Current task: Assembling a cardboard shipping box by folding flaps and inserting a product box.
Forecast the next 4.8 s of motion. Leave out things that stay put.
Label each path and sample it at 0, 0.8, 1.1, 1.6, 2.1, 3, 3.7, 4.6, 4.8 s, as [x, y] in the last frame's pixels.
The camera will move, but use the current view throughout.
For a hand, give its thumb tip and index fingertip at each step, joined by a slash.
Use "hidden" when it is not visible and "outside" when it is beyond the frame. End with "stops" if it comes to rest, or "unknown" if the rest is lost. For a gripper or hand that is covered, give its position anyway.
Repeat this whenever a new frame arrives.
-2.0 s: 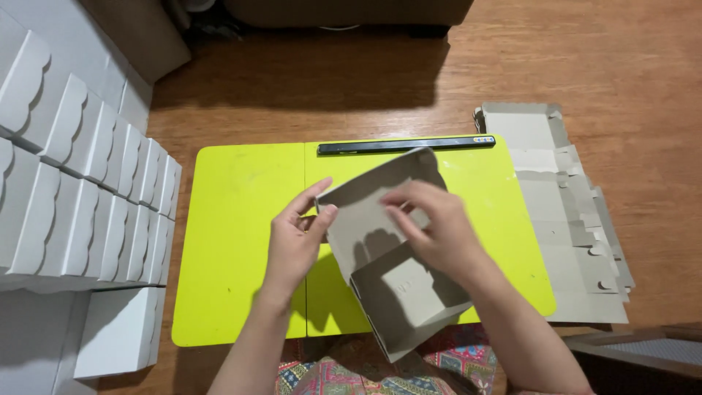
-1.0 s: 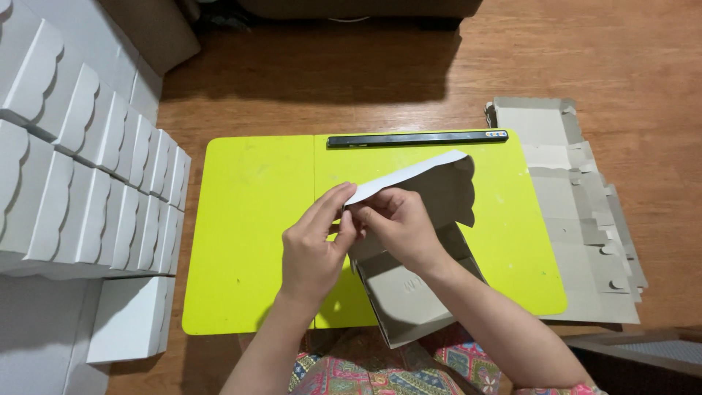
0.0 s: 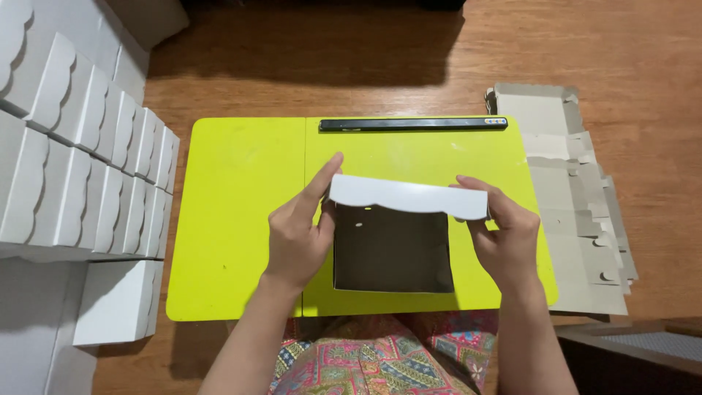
white cardboard box with scalloped lid: [399, 228] [391, 245] [391, 240] [387, 232] [223, 259] [94, 301] [39, 315] hidden hidden
left hand: [321, 200]/[335, 168] [343, 275]/[346, 273] [339, 269]/[327, 226] [342, 267]/[327, 227] [183, 331]/[156, 293] [120, 329]/[82, 347] [75, 348]/[30, 365] [460, 288]/[459, 246] [523, 274]/[529, 241]
right hand: [472, 207]/[461, 182] [452, 258]/[439, 232] [444, 257]/[440, 222] [442, 246]/[447, 213] [298, 261]/[284, 201] [130, 289]/[139, 251] [102, 304]/[112, 253] [529, 293]/[536, 270] [545, 282]/[555, 268]

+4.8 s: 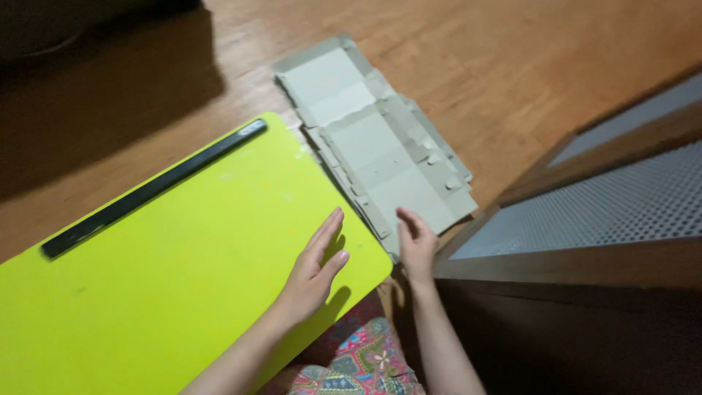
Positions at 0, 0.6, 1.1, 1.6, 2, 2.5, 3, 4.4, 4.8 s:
flat die-cut cardboard box blank: [386, 176] [390, 171] [391, 170] [390, 163] [391, 153] [403, 130] [374, 162] [179, 267] [167, 262]
left hand: [346, 253]/[342, 214] [368, 236]/[374, 205] [369, 228]/[376, 201] [371, 227]/[377, 203] [369, 227]/[376, 201] [367, 226]/[371, 201] [344, 162]/[352, 165] [90, 349]/outside [209, 346]/[147, 320]
right hand: [400, 225]/[401, 208] [384, 242]/[385, 233] [398, 229]/[392, 231] [408, 197]/[408, 206] [422, 170]/[427, 185] [446, 139]/[447, 154] [383, 206]/[383, 220] [216, 335]/[200, 286] [221, 329]/[199, 289]

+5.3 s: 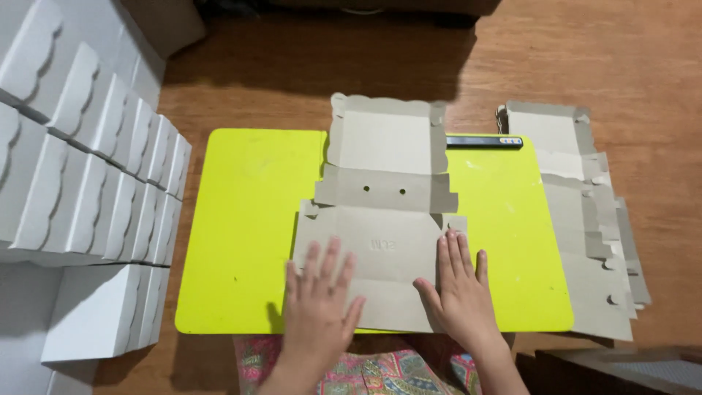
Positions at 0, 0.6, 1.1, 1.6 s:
left hand: [366, 298]/[351, 250] [345, 288]/[324, 240] [373, 240]/[354, 189] [363, 238]/[349, 191]
right hand: [418, 281]/[442, 237] [414, 281]/[447, 233] [406, 229]/[429, 178] [404, 231]/[430, 185]

